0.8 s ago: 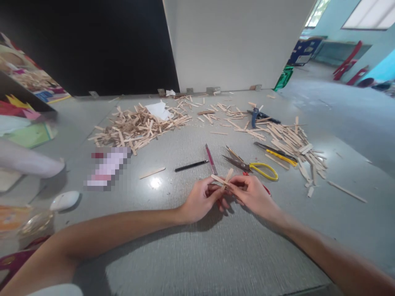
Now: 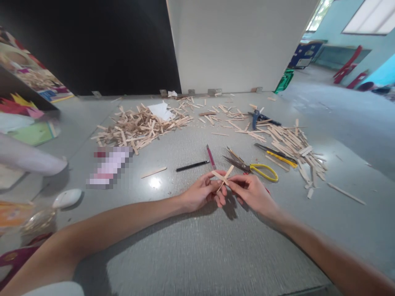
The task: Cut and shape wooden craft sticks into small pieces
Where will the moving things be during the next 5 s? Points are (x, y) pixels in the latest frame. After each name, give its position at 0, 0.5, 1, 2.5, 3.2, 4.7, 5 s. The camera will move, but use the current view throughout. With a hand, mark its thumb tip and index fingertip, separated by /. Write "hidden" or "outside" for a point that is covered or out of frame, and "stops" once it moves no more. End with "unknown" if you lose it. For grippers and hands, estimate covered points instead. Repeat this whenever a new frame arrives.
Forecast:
wooden craft stick assembly: (224, 179) (223, 180) (221, 179) (226, 166) (227, 180) (224, 182) (222, 179)
left hand: (227, 181)/(229, 177) (231, 186)/(235, 182) (232, 185)/(233, 180) (221, 176)/(219, 168) (231, 181)/(221, 161) (236, 187)/(229, 172) (234, 181)/(218, 176)
right hand: (220, 182)/(222, 192) (221, 182)/(222, 192) (222, 180)/(223, 191) (233, 176)/(233, 181) (233, 185)/(231, 192) (232, 180)/(224, 183) (230, 184)/(223, 192)

